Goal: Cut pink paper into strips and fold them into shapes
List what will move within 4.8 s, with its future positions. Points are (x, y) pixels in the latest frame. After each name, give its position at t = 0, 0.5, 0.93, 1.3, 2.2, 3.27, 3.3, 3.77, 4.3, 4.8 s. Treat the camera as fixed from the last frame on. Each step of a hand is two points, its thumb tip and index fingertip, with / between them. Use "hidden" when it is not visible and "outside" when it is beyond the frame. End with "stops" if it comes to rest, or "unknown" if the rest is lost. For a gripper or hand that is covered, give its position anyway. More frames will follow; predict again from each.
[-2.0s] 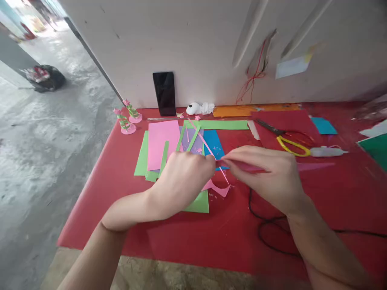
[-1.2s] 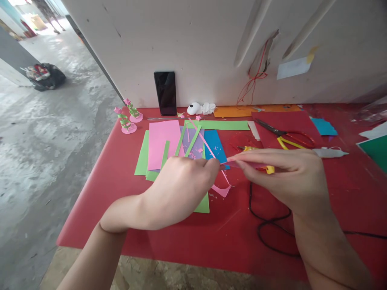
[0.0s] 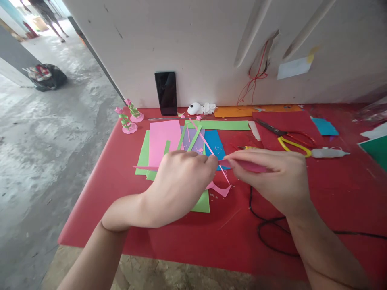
long folded pink paper strip: (221, 163) (205, 153) (175, 146) (196, 152) (182, 164) (225, 141) (225, 141) (227, 142) (226, 149) (229, 153)
left hand: (184, 166)/(196, 177) (173, 156)/(179, 171) (155, 147)/(153, 167) (172, 154)/(172, 168) (179, 161)/(193, 169) (226, 150)/(204, 150) (227, 151)/(204, 151) (221, 141)/(203, 154) (217, 152)/(193, 146) (223, 161)/(196, 148)
right hand: (234, 155)/(225, 164) (251, 145)/(244, 150) (260, 137)/(253, 130) (236, 150)/(228, 156) (248, 148)/(239, 157) (228, 146)/(232, 139) (229, 146)/(231, 137) (227, 149)/(230, 134) (238, 133)/(239, 130) (262, 122)/(267, 138)

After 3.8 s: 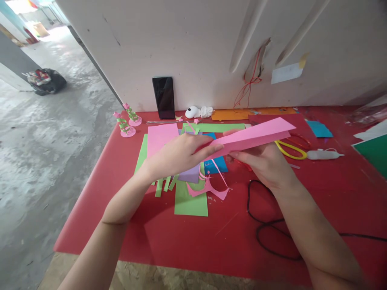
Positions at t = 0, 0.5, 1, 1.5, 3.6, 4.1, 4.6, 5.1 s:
long folded pink paper strip: (224, 145) (223, 152) (225, 156) (221, 159) (221, 144) (211, 153) (213, 155) (223, 158)
left hand: (218, 144)/(200, 157) (215, 155)/(191, 149) (220, 163)/(194, 152) (223, 167)/(197, 154) (209, 162)/(218, 130) (236, 170)/(233, 128) (232, 165)/(232, 136) (233, 167)/(233, 148)
right hand: (224, 152)/(227, 137) (235, 137)/(235, 133) (256, 126)/(262, 141) (259, 122)/(256, 132) (255, 129)/(258, 137) (237, 143)/(240, 158) (245, 151)/(243, 152) (242, 154)/(240, 152)

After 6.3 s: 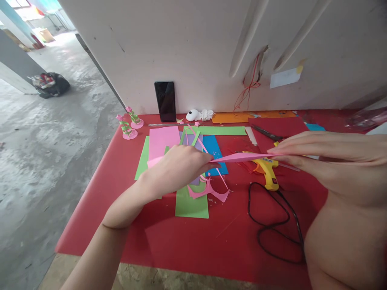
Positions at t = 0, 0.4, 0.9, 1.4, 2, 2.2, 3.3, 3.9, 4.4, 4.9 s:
long folded pink paper strip: (236, 158) (247, 148) (245, 167) (264, 165) (294, 176) (284, 168) (287, 160) (279, 157) (283, 164) (278, 167)
left hand: (217, 165)/(197, 170) (212, 158)/(182, 167) (200, 161)/(192, 175) (205, 164)/(190, 174) (217, 168)/(199, 183) (225, 170)/(200, 183) (218, 153)/(232, 141) (225, 163)/(207, 176) (228, 170)/(213, 184) (219, 164)/(215, 180)

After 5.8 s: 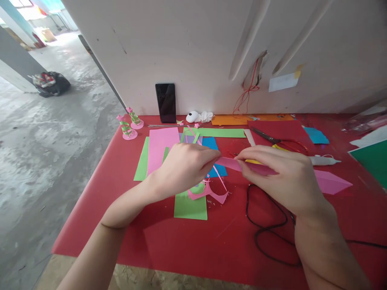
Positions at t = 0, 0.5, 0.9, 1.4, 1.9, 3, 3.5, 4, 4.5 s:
long folded pink paper strip: (271, 172) (291, 184) (294, 170) (257, 171) (253, 167) (217, 170) (214, 168) (194, 166) (199, 171)
left hand: (216, 155)/(213, 164) (206, 150)/(208, 160) (196, 129)/(201, 133) (211, 166)/(201, 180) (216, 162)/(204, 174) (196, 168)/(200, 177) (200, 164)/(191, 178) (188, 162)/(180, 179) unknown
right hand: (238, 159)/(235, 166) (240, 158)/(237, 168) (266, 155)/(257, 165) (225, 163)/(221, 170) (248, 158)/(249, 167) (224, 162)/(220, 171) (240, 158)/(240, 167) (257, 150)/(256, 156) (274, 142)/(273, 143)

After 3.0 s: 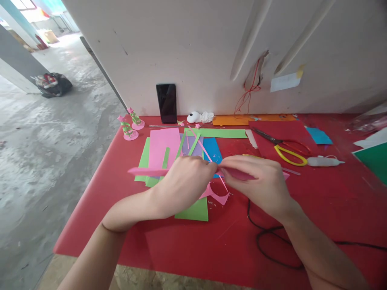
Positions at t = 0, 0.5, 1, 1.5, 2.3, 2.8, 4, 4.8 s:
long folded pink paper strip: (218, 171) (215, 169) (195, 167) (199, 172) (207, 180) (210, 183) (214, 176) (211, 175)
left hand: (197, 169)/(200, 178) (200, 165)/(192, 179) (188, 163)/(180, 180) unknown
right hand: (225, 163)/(221, 172) (241, 159)/(241, 168) (259, 150)/(257, 156) (276, 143)/(274, 144) (221, 173)/(219, 181) (222, 177)/(217, 187) (237, 164)/(237, 175) (230, 166)/(227, 175)

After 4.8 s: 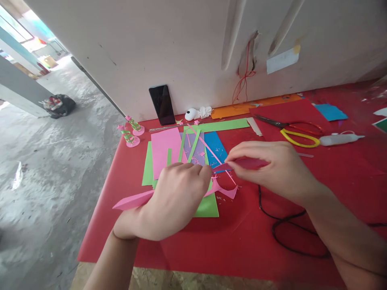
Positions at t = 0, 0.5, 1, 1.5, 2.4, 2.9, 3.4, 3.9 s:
long folded pink paper strip: (213, 172) (210, 177) (188, 169) (185, 176) (207, 178) (174, 144) (230, 147) (260, 170)
left hand: (200, 172)/(198, 186) (202, 172)/(203, 185) (183, 164)/(183, 178) (180, 173)/(184, 182) (214, 172)/(200, 184) (156, 145)/(154, 161) (241, 177)/(237, 173) (202, 165)/(203, 172)
right hand: (231, 160)/(229, 169) (230, 162)/(230, 173) (256, 138)/(255, 143) (262, 131)/(262, 143) (236, 162)/(236, 173) (285, 117)/(283, 118) (227, 152)/(217, 153) (229, 168)/(217, 171)

